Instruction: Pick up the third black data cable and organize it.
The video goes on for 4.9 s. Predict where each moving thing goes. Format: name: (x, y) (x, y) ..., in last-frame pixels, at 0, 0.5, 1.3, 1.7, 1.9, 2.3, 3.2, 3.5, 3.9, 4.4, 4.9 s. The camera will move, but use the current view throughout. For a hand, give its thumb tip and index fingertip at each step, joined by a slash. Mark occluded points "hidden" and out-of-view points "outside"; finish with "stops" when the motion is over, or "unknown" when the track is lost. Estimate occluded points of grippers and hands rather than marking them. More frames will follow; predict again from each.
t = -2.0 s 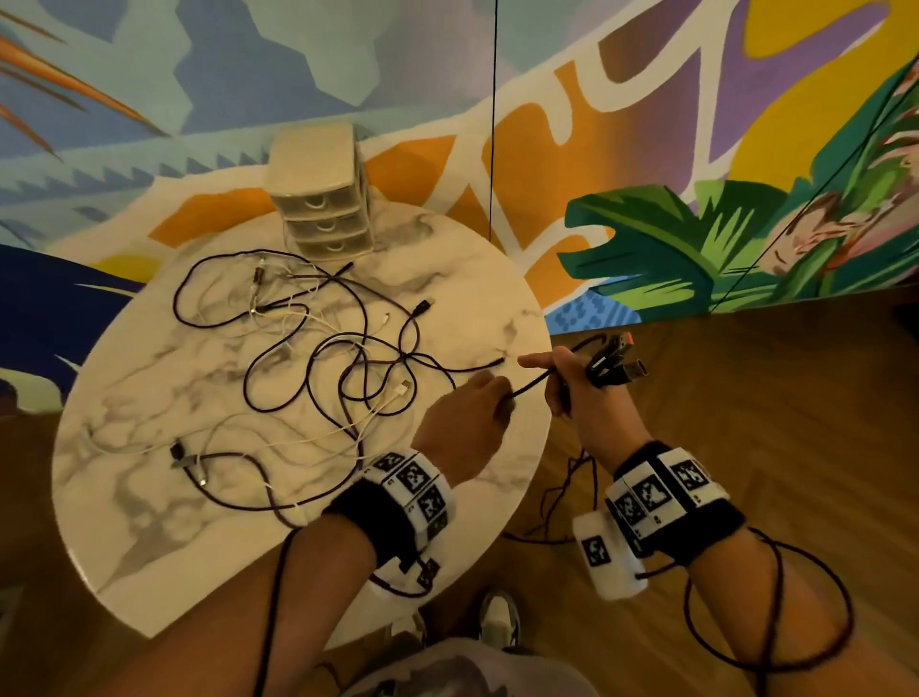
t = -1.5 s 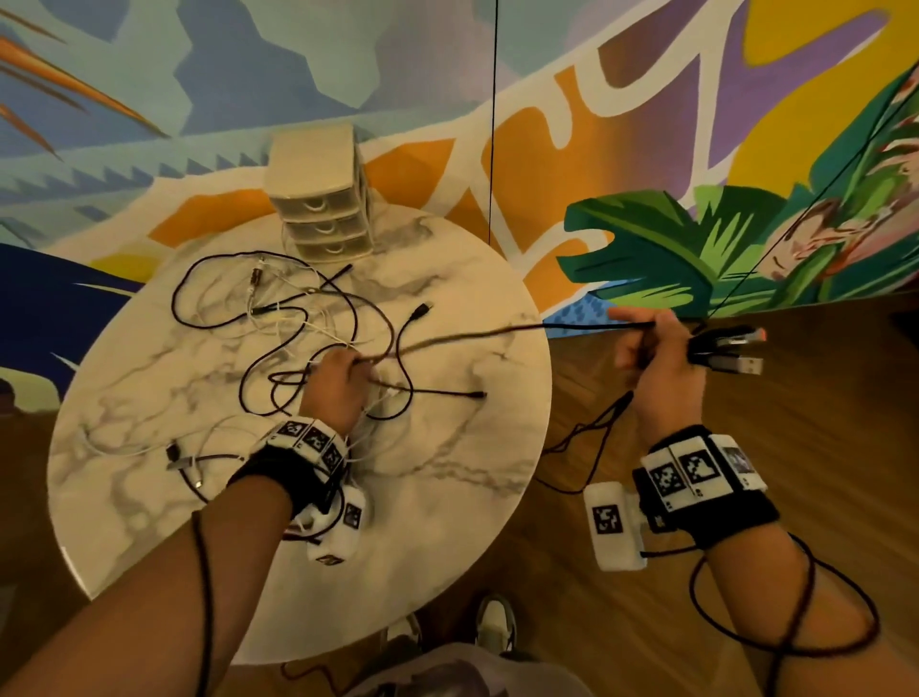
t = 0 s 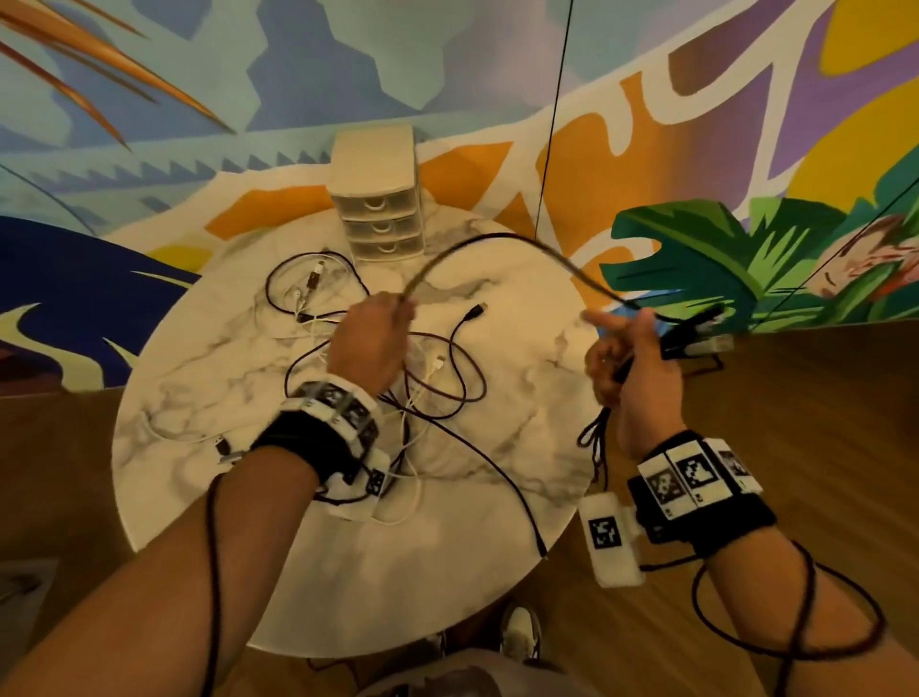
bundle of black data cables: (653, 356) (530, 379) (539, 377) (642, 317) (667, 326) (533, 364) (596, 341) (593, 330) (650, 331) (581, 350) (535, 355)
black braided data cable: (481, 239) (488, 383) (487, 380) (477, 326) (500, 347) (464, 402) (482, 372) (496, 370) (498, 289) (516, 305) (508, 355)
left hand: (409, 297)/(405, 312) (484, 391)/(483, 396) (473, 374)/(467, 377) (364, 353)/(368, 360) (386, 398)/(386, 400) (448, 412)/(454, 406) (381, 375)/(352, 356) (443, 406)/(452, 365) (411, 309)/(407, 323) (471, 351)/(455, 357) (497, 377)/(485, 389)
right hand: (645, 310)/(584, 324) (495, 360)/(470, 394) (513, 351)/(476, 381) (628, 276)/(590, 312) (666, 283)/(609, 309) (506, 341)/(479, 377) (575, 317)/(552, 353) (573, 306)/(548, 340) (648, 289)/(592, 302) (545, 324)/(505, 321) (509, 340)/(478, 370)

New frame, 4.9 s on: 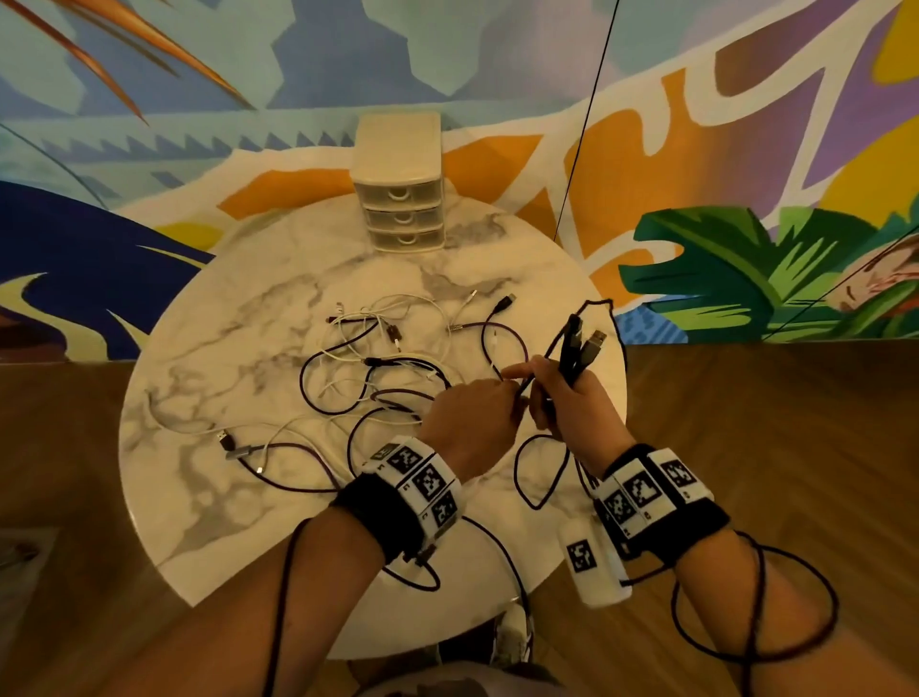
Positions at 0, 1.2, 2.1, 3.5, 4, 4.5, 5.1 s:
bundle of black data cables: (569, 369) (687, 335) outside (894, 455) (839, 437) outside (798, 439)
black braided data cable: (538, 366) (546, 342) (711, 485) hidden hidden hidden hidden
left hand: (526, 389)/(511, 399) (457, 384)/(468, 341) (752, 400)/(694, 422) outside outside outside (846, 434)/(827, 403)
right hand: (542, 353)/(507, 382) (682, 305)/(636, 331) outside (791, 479)/(795, 509) (741, 527)/(741, 557) (731, 553)/(763, 515) (745, 426)/(738, 420)

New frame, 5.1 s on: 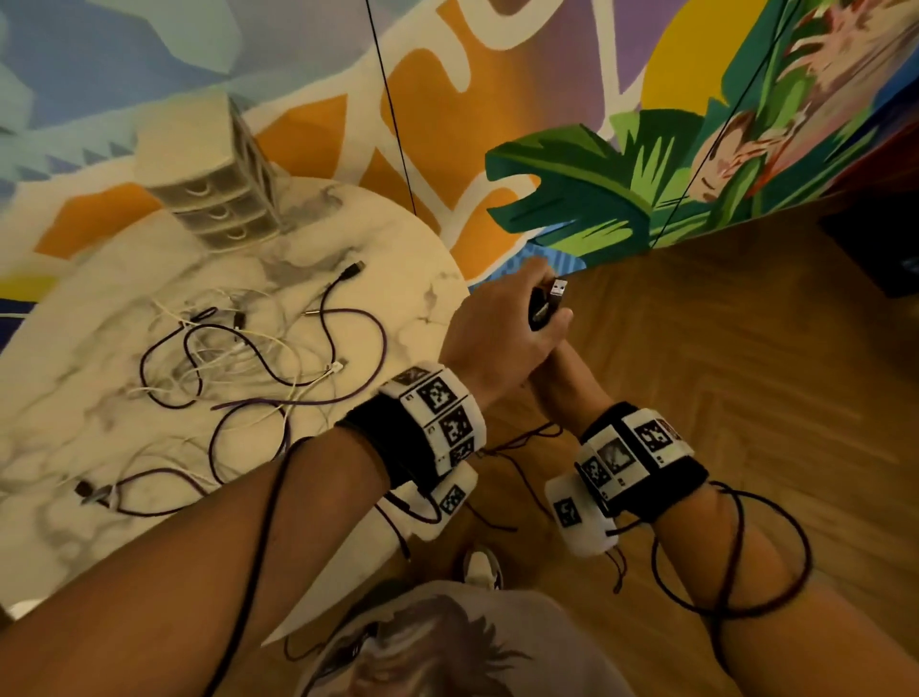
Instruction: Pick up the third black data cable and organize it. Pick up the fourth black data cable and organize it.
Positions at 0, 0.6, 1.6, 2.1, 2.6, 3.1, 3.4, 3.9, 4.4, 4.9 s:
bundle of black data cables: (543, 323) (503, 340) (433, 461) (436, 436) (385, 417) (431, 355) (419, 378) (477, 358) (375, 391) (455, 349)
black data cable: (223, 431) (223, 431) (219, 499) (288, 455) (339, 423) (330, 345) (324, 357) (366, 336) (339, 382) (374, 336)
left hand: (572, 306)/(555, 284) (519, 321)/(504, 316) (370, 486)/(373, 470) (233, 477)/(239, 468) (324, 409)/(335, 409) (293, 491)/(285, 454) (289, 423)/(280, 417) (247, 349)/(252, 360) (302, 389)/(303, 394) (208, 432)/(209, 439)
right hand: (505, 325)/(495, 321) (478, 346)/(471, 357) (401, 459)/(400, 488) (413, 423)/(401, 452) (364, 418)/(350, 447) (409, 350)/(393, 363) (398, 380)/(397, 408) (455, 351)/(443, 358) (365, 391)/(351, 394) (444, 341)/(428, 330)

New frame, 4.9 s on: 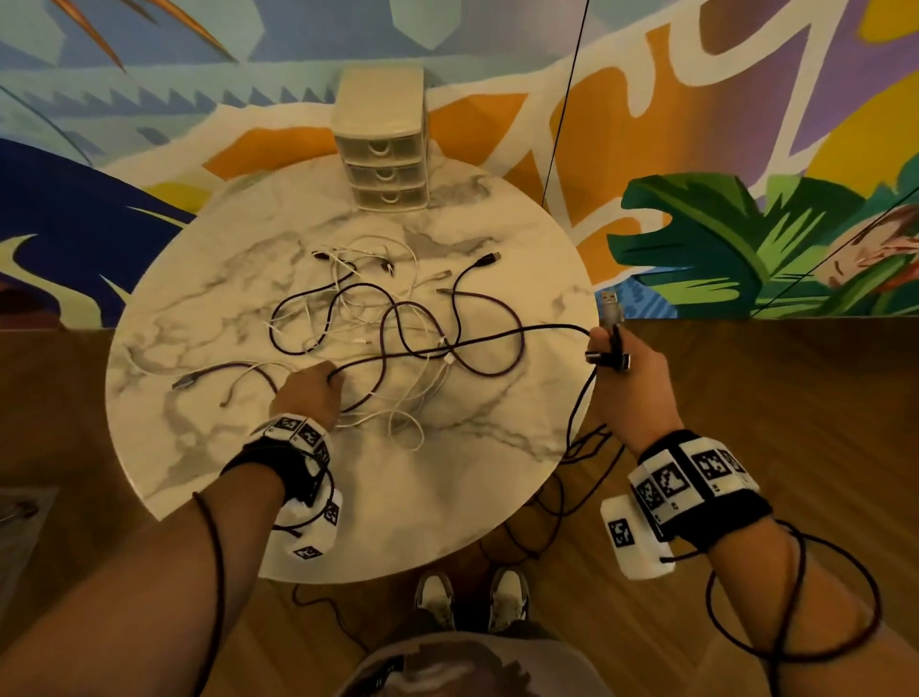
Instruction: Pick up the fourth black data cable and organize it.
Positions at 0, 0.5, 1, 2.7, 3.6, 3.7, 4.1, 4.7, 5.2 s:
bundle of black data cables: (612, 365) (602, 365) (616, 373) (714, 386) (741, 355) (745, 356) (838, 373) (698, 382) (700, 422)
black data cable: (524, 329) (549, 314) (556, 392) hidden hidden hidden hidden hidden hidden
left hand: (341, 372)/(335, 378) (396, 295)/(397, 295) (578, 322)/(586, 325) (796, 346)/(782, 401) outside outside outside/(882, 388) (755, 360)/(739, 353) (741, 364)/(738, 351)
right hand: (603, 355)/(586, 339) (600, 366)/(585, 355) (558, 351)/(545, 381) (674, 378)/(659, 372) (684, 488)/(682, 513) (696, 493)/(699, 514) (660, 459)/(680, 414) (641, 367)/(634, 351) (650, 371)/(673, 383)

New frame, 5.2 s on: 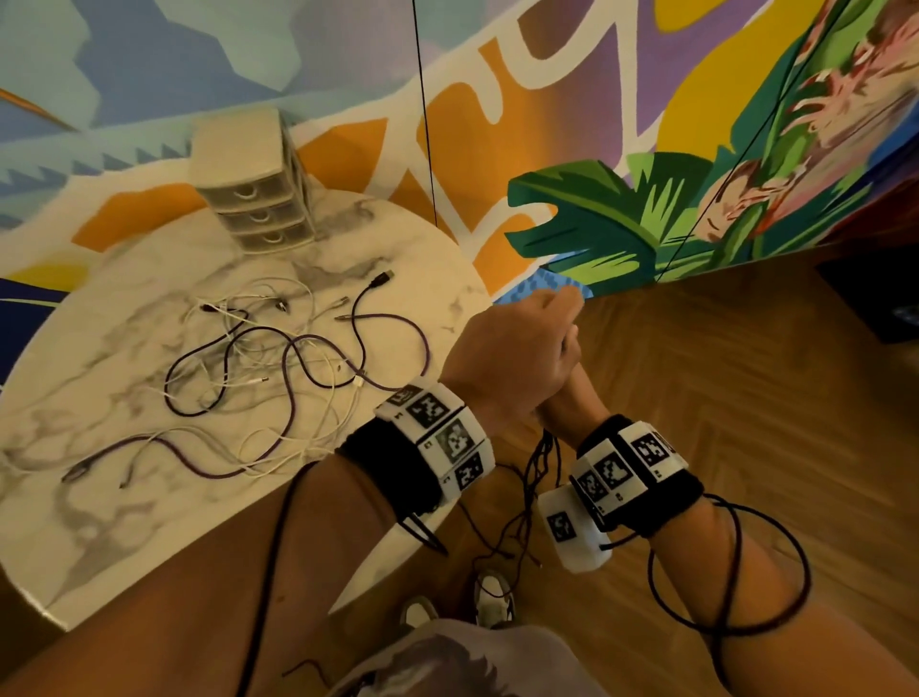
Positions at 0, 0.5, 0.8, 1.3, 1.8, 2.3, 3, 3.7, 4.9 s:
bundle of black data cables: (553, 388) (524, 367) (509, 371) (459, 375) (455, 386) (414, 389) (420, 365) (388, 398) (485, 356)
black data cable: (266, 328) (266, 328) (266, 328) (266, 328) (267, 342) (266, 369) (290, 439) (212, 383) (313, 460)
left hand: (570, 328)/(564, 317) (485, 363)/(471, 351) (286, 435)/(274, 446) (317, 402)/(323, 383) (309, 392)/(306, 382) (341, 406)/(340, 404) (279, 423)/(281, 420) (381, 356)/(405, 363) (367, 480)/(364, 490)
right hand: (512, 352)/(522, 358) (488, 351)/(488, 393) (477, 355)/(475, 409) (427, 366)/(431, 417) (424, 376)/(427, 428) (384, 374)/(365, 409) (397, 345)/(392, 367) (350, 414)/(372, 446) (463, 320)/(468, 363)

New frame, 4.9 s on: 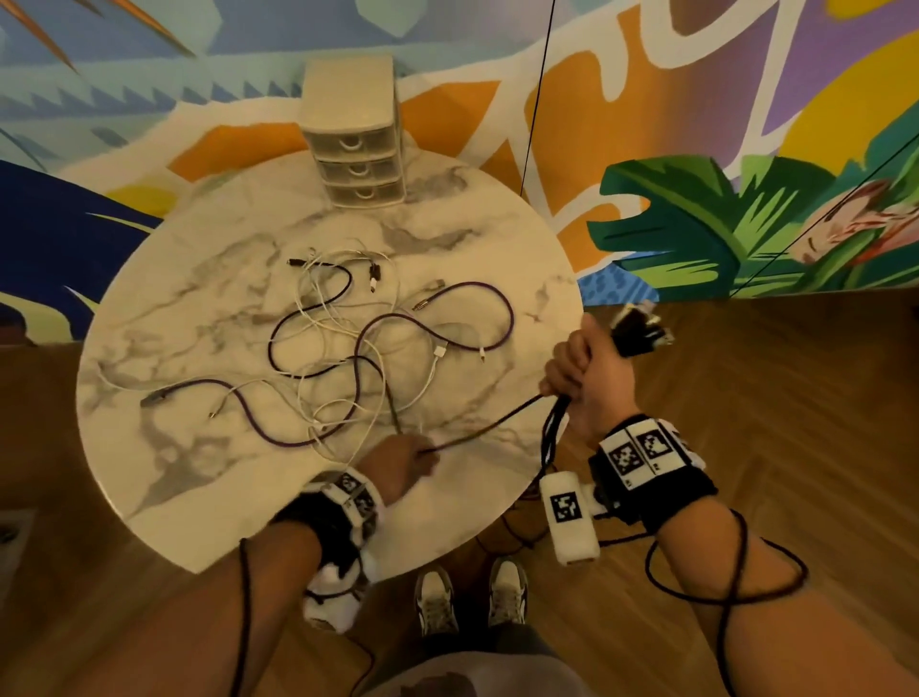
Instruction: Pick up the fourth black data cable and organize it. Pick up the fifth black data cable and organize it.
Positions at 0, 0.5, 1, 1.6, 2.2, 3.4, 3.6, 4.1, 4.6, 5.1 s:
bundle of black data cables: (603, 359) (525, 362) (574, 346) (530, 361) (615, 336) (734, 373) (792, 395) (810, 399) (786, 325) (746, 328)
black data cable: (402, 431) (410, 336) (406, 361) (467, 353) (466, 342) (691, 383) (677, 378) hidden hidden hidden
left hand: (441, 458)/(436, 467) (476, 348)/(460, 354) (377, 385)/(375, 392) (463, 359)/(460, 358) (360, 369)/(363, 362) (678, 399)/(659, 407) (632, 411)/(635, 434) (778, 463)/(789, 435) (871, 308)/(861, 334) outside/(904, 259)
right hand: (581, 316)/(585, 364) (483, 341)/(481, 398) (552, 313)/(519, 322) (490, 337)/(470, 381) (601, 295)/(576, 331) (715, 323)/(682, 370) (783, 338)/(720, 366) (795, 331)/(748, 371) (678, 405)/(718, 436) (705, 483)/(702, 503)

